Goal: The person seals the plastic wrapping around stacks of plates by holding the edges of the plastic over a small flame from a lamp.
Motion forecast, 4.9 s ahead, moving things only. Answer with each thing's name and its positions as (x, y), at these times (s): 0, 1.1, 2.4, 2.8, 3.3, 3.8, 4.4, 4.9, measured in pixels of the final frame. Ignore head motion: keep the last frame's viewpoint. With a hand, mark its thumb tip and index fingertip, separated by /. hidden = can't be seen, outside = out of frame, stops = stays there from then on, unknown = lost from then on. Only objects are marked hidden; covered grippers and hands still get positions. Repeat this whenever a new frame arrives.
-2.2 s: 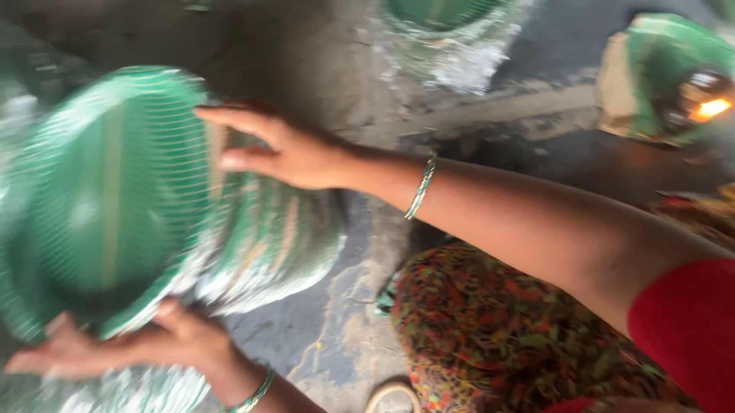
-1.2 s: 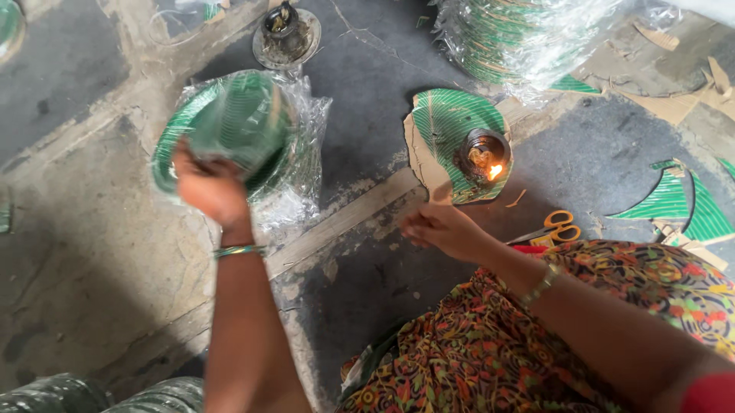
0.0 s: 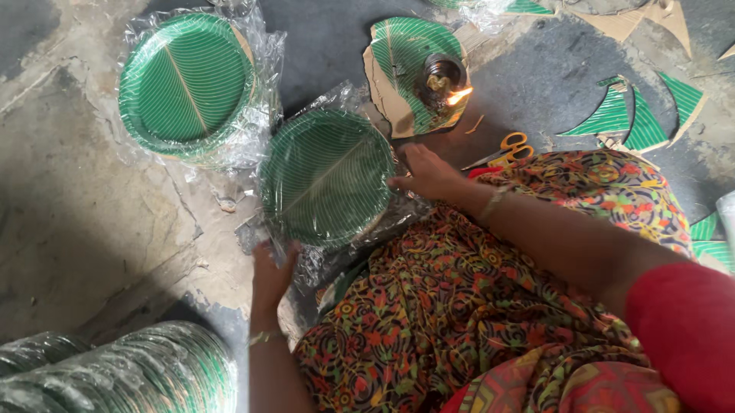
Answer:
plastic-wrapped pack of green plates: (326, 179) (482, 269) (379, 205) (409, 207) (388, 184) (375, 196) (331, 184) (342, 191)
left hand: (304, 259)/(276, 247) (227, 230)/(216, 216) (316, 148)/(316, 151) (279, 198)/(289, 193) (320, 208)/(322, 213) (315, 217)/(301, 217) (346, 254)/(324, 229) (313, 261)/(311, 264)
right hand: (394, 189)/(409, 168) (460, 109)/(451, 116) (425, 154)/(422, 138) (314, 216)/(312, 202) (440, 112)/(438, 114) (431, 125)/(430, 128) (394, 173)/(388, 153) (423, 203)/(425, 195)

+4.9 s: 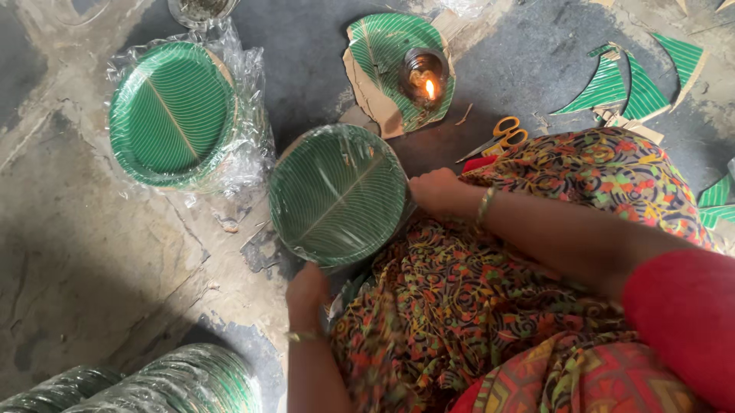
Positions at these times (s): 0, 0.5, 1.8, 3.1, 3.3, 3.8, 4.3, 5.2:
plastic-wrapped pack of green plates: (338, 196) (247, 141) (358, 215) (355, 205) (277, 237) outside outside hidden
plastic-wrapped pack of green plates: (172, 112) (172, 112) (172, 112) (172, 112) (172, 112) (172, 112) (172, 112) (78, 45)
left hand: (318, 269)/(317, 272) (215, 236)/(220, 231) (269, 193)/(275, 197) (307, 239)/(270, 213) (289, 306)/(249, 309) outside outside (12, 103)/(1, 83)
right hand: (419, 199)/(420, 191) (365, 138)/(370, 149) (377, 167)/(372, 168) (411, 162)/(400, 155) (383, 124)/(356, 128) outside (154, 376)/(113, 348) (346, 166)/(341, 164)

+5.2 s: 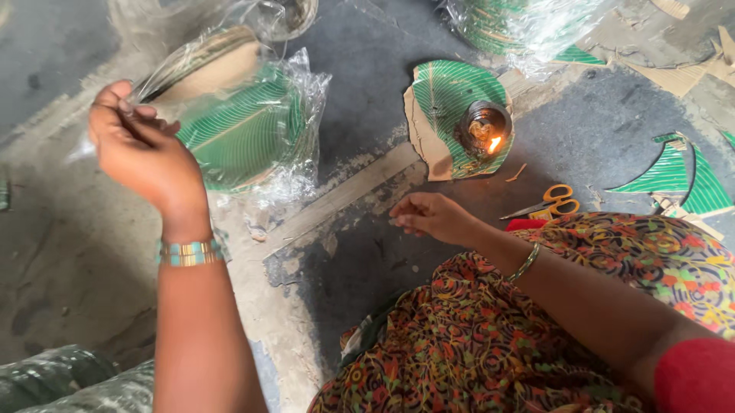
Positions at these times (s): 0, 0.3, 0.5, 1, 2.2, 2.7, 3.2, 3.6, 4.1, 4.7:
plastic-wrapped pack of green plates: (204, 71) (293, 264) (319, 318) (352, 234) (461, 411) (397, 287) (431, 243) (406, 273) (429, 281) (427, 243)
left hand: (131, 113)/(128, 94) (78, 221)/(103, 219) (114, 261)/(130, 257) (287, 354)/(283, 350) (212, 405)/(204, 402) (314, 232)/(314, 229) (392, 173)/(389, 175) (343, 218)/(344, 217) (301, 283)/(313, 270) (376, 271)/(360, 258)
right hand: (403, 219)/(396, 215) (392, 227)/(380, 198) (388, 231)/(380, 222) (450, 290)/(453, 281) (513, 285)/(504, 283) (440, 230)/(445, 221) (488, 178)/(499, 176) (456, 210)/(455, 197) (337, 297)/(334, 284) (490, 172)/(484, 175)

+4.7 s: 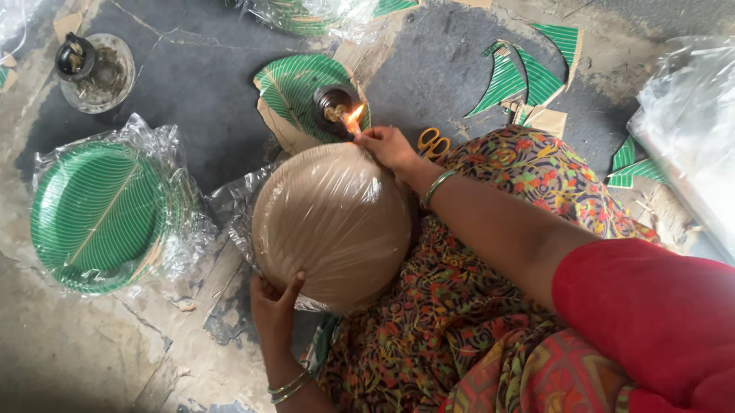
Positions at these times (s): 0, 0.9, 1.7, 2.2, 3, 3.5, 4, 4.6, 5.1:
plastic-wrapped pack of green plates: (333, 226) (285, 281) (287, 238) (101, 175) (336, 215) (311, 282) (317, 235) (299, 250) (190, 404)
left hand: (294, 276)/(278, 271) (259, 326)/(208, 318) (291, 319)/(288, 320) (164, 325)/(162, 321) (249, 217)/(253, 225) (240, 266)/(246, 263) (235, 271)/(248, 275) (255, 282)/(226, 272) outside
right hand: (359, 136)/(357, 140) (331, 226)/(329, 217) (366, 210)/(366, 206) (297, 181)/(297, 191) (357, 135)/(364, 127) (295, 236)/(289, 236) (323, 159)/(323, 157) (336, 185)/(332, 180) (260, 275)/(225, 251)

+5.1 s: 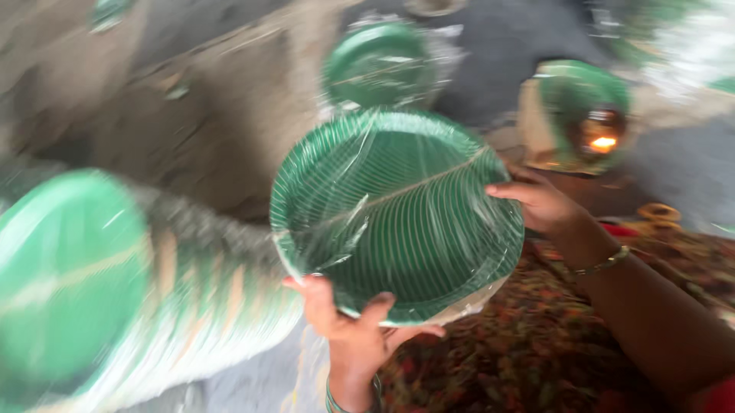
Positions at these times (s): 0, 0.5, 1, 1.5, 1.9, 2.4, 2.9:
plastic-wrapped pack of green plates: (396, 215) (7, 320) (78, 288) hidden hidden hidden hidden
plastic-wrapped pack of green plates: (377, 69) (377, 69) (377, 69) (365, 76) (382, 12) (448, 229) (448, 174)
left hand: (405, 314)/(362, 288) outside (278, 286)/(265, 276) (378, 141)/(354, 129) (327, 26)/(330, 6) (316, 122)/(319, 100) (359, 261)/(359, 258)
right hand: (492, 183)/(470, 153) (144, 266)/(126, 202) (386, 250)/(369, 240) (495, 219)/(489, 221) (488, 195)/(480, 194) (526, 156)/(520, 153) (546, 226)/(543, 224)

